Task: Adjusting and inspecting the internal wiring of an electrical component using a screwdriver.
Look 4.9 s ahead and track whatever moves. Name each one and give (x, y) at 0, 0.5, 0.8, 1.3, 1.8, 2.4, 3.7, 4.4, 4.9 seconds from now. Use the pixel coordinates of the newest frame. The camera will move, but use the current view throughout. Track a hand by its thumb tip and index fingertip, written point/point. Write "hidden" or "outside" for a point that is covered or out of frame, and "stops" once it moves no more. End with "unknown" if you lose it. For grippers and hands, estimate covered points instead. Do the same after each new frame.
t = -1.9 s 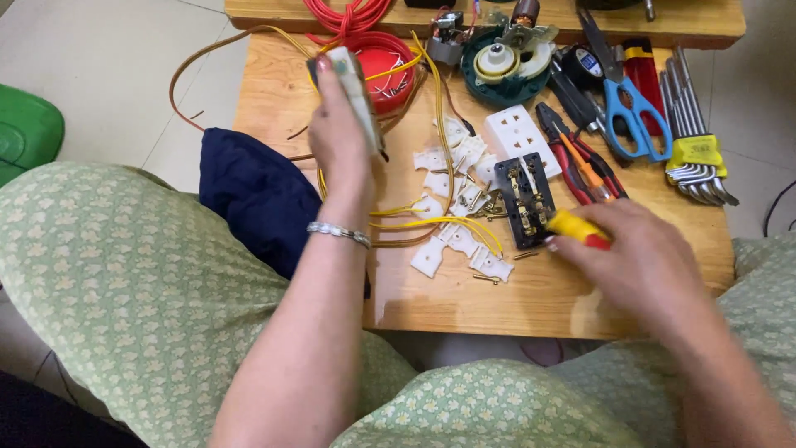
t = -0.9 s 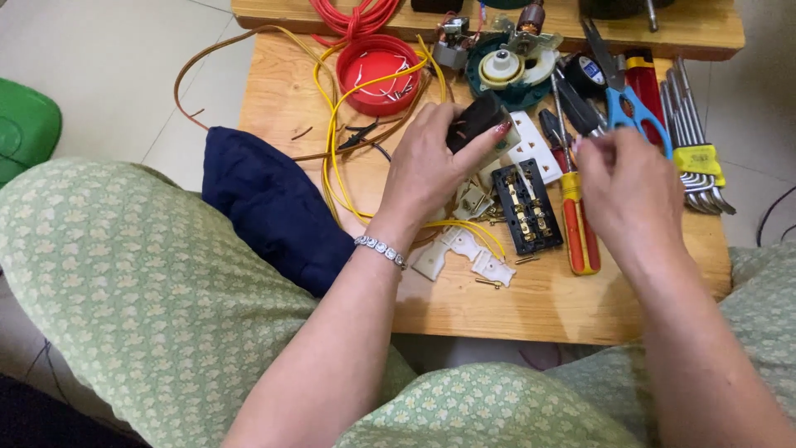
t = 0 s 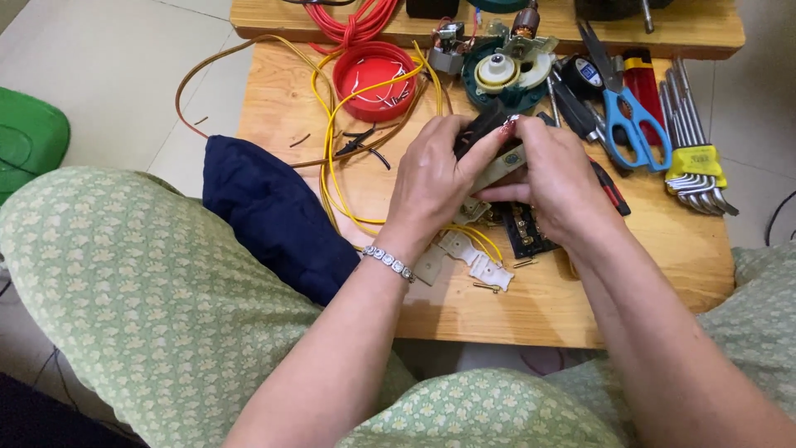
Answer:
white and black power socket block: (493, 146) (494, 147) (491, 129) (513, 121) (512, 125) (500, 118) (496, 123) (488, 126) (486, 131)
left hand: (507, 134)/(481, 133) (502, 134)/(480, 139) (525, 148)/(474, 84) (516, 163)/(475, 80) (512, 155)/(473, 105) (488, 120)/(474, 135) (474, 104)/(472, 152) (431, 87)/(458, 134) (422, 87)/(443, 146)
right hand: (516, 117)/(502, 135) (514, 122)/(503, 137) (532, 104)/(502, 120) (570, 104)/(544, 95) (562, 105)/(540, 95) (534, 119)/(524, 103) (524, 124)/(514, 116) (510, 130)/(511, 103) (505, 141)/(503, 109)

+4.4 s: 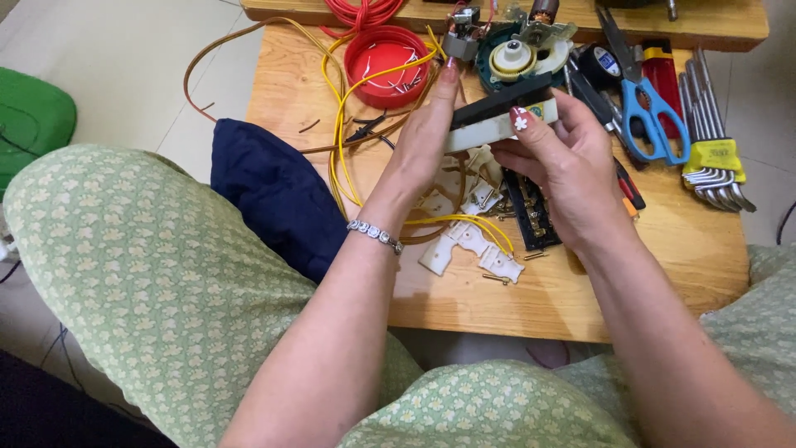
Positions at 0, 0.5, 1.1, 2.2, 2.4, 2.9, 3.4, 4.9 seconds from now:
left hand: (444, 73)/(469, 124) (436, 74)/(455, 136) (433, 73)/(442, 93) (414, 65)/(477, 87) (414, 59)/(477, 63) (440, 74)/(475, 90) (450, 77)/(480, 85) (518, 115)/(519, 69)
right hand: (524, 119)/(525, 92) (519, 130)/(517, 98) (520, 130)/(520, 101) (519, 140)/(526, 83) (530, 136)/(524, 87) (536, 133)/(549, 75) (535, 137)/(549, 81) (501, 153)/(528, 72)

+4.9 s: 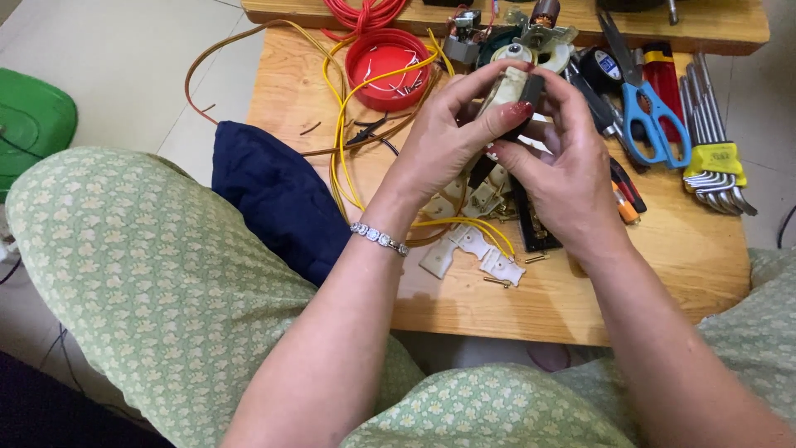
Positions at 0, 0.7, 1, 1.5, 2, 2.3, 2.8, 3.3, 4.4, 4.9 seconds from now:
white and black power socket block: (504, 122) (508, 113) (518, 102) (426, 121) (417, 112) (409, 105) (401, 95) (407, 97) (420, 106) (438, 125)
yellow and red handled screwdriver: hidden hidden hidden hidden (578, 192) (579, 198) (586, 210) (553, 225) (589, 234) (590, 227)
left hand: (520, 115)/(520, 69) (530, 125)/(495, 44) (485, 82)/(433, 64) (369, 86)/(409, 90) (359, 90)/(406, 87) (355, 86)/(401, 78) (347, 73)/(391, 59) (360, 68)/(404, 52) (395, 64)/(423, 43) (433, 85)/(445, 87)
right hand: (502, 153)/(530, 72) (505, 138)/(541, 96) (532, 123)/(551, 98) (511, 136)/(517, 110) (564, 199)/(587, 176) (572, 204)/(590, 177) (584, 219)/(587, 184) (556, 239)/(530, 193) (587, 255)/(556, 225) (571, 236)/(562, 220)

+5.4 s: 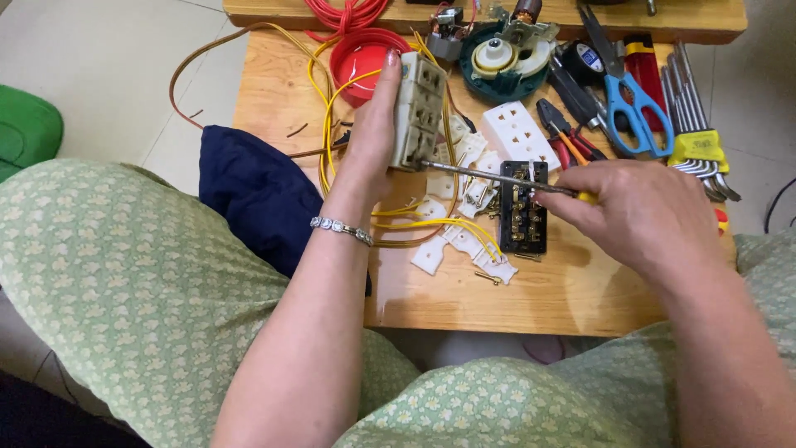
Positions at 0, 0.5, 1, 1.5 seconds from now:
yellow and red handled screwdriver: (582, 195) (574, 199) (566, 197) (554, 214)
left hand: (388, 62)/(421, 80) (388, 67)/(434, 87) (383, 63)/(434, 87) (398, 72)/(427, 125)
right hand: (545, 195)/(557, 183) (536, 201)/(550, 203) (527, 205)/(540, 218) (509, 222)/(534, 251)

